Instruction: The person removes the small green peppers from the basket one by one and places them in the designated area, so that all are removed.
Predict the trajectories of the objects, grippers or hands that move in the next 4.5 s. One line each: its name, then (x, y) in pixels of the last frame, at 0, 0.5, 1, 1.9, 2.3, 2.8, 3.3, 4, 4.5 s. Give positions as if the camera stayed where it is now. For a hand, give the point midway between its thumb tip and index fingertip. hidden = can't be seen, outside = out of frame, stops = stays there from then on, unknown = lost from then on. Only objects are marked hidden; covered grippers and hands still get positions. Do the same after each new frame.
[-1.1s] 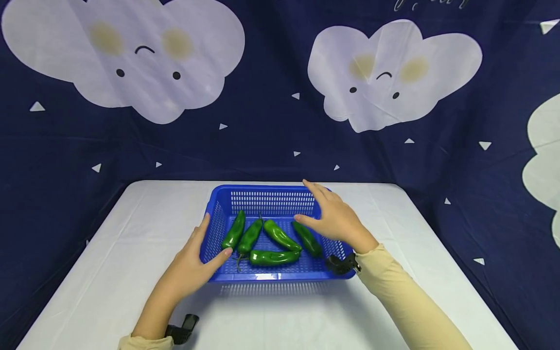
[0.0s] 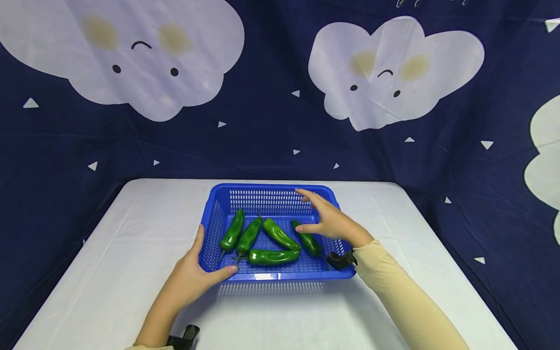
dark green pepper: (308, 239) (308, 239) (308, 239) (305, 239) (305, 238) (304, 230) (302, 220) (311, 209) (336, 207)
right hand: (296, 209) (294, 227) (296, 240) (298, 246) (297, 246) (299, 238) (296, 227) (301, 215) (323, 212)

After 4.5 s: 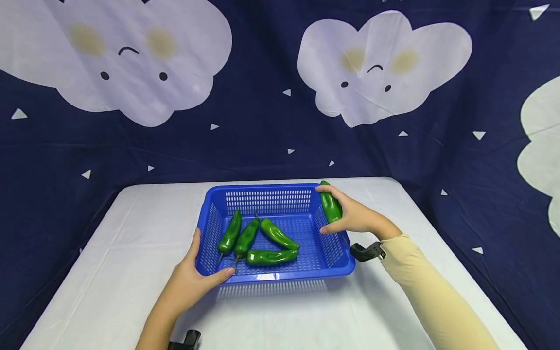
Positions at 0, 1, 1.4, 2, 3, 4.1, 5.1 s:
dark green pepper: (331, 204) (367, 206) (368, 216) (363, 226) (363, 230) (369, 230) (370, 231)
right hand: (319, 210) (356, 207) (357, 216) (353, 229) (352, 232) (360, 228) (362, 202)

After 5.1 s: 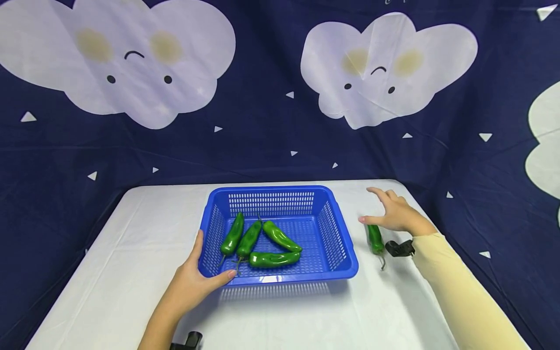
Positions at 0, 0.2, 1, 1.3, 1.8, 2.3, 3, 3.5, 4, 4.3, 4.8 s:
right hand: (365, 204) (354, 192) (284, 195) (273, 201) (271, 218) (267, 231) (271, 237) stops

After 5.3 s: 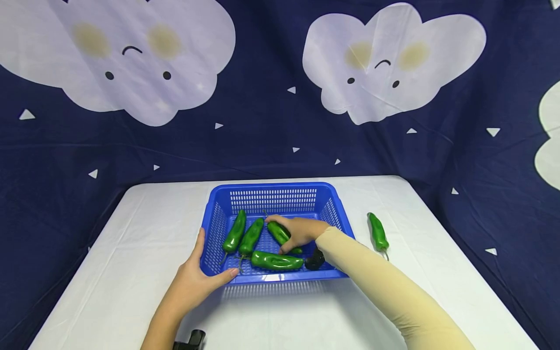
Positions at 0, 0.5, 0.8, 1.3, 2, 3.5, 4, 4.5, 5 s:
light green pepper: (282, 235) (280, 231) (279, 225) (285, 214) (292, 207) (348, 195) (362, 198) (364, 212) (357, 225)
right hand: (272, 238) (270, 231) (268, 225) (273, 212) (280, 204) (338, 188) (353, 190) (354, 205) (347, 222)

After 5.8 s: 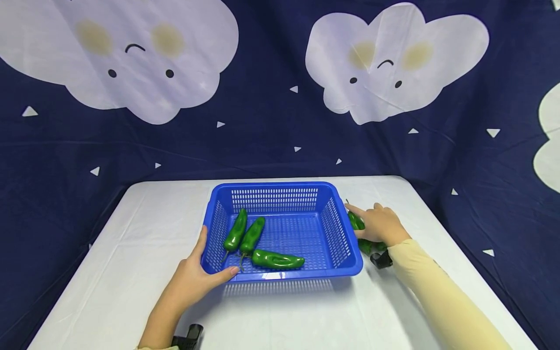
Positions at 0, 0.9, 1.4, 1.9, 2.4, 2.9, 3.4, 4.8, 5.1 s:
long green pepper: (277, 261) (277, 261) (277, 261) (276, 261) (280, 262) (288, 253) (297, 243) stops
dark green pepper: (253, 235) (253, 235) (253, 235) (253, 235) (256, 229) (272, 219) (284, 212) stops
right hand: (348, 220) (289, 206) (260, 249) (264, 265) (271, 270) (277, 256) (279, 236) (276, 239) (277, 240)

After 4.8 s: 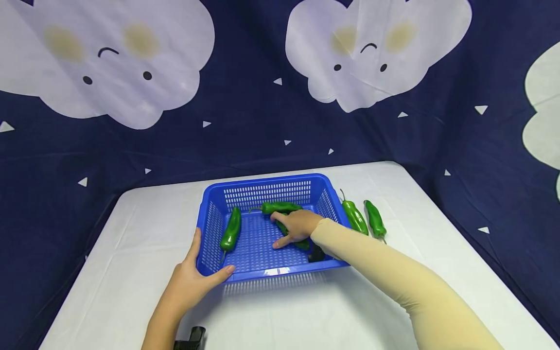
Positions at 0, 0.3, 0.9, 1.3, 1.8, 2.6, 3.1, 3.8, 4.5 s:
long green pepper: (291, 234) (292, 234) (293, 234) (292, 235) (292, 235) (292, 235) (293, 236) (293, 227) (321, 197)
dark green pepper: (281, 208) (281, 208) (281, 208) (281, 208) (281, 208) (281, 208) (281, 208) (275, 220) (281, 220)
right hand: (272, 235) (273, 237) (274, 237) (274, 238) (274, 238) (274, 238) (275, 241) (273, 231) (300, 194)

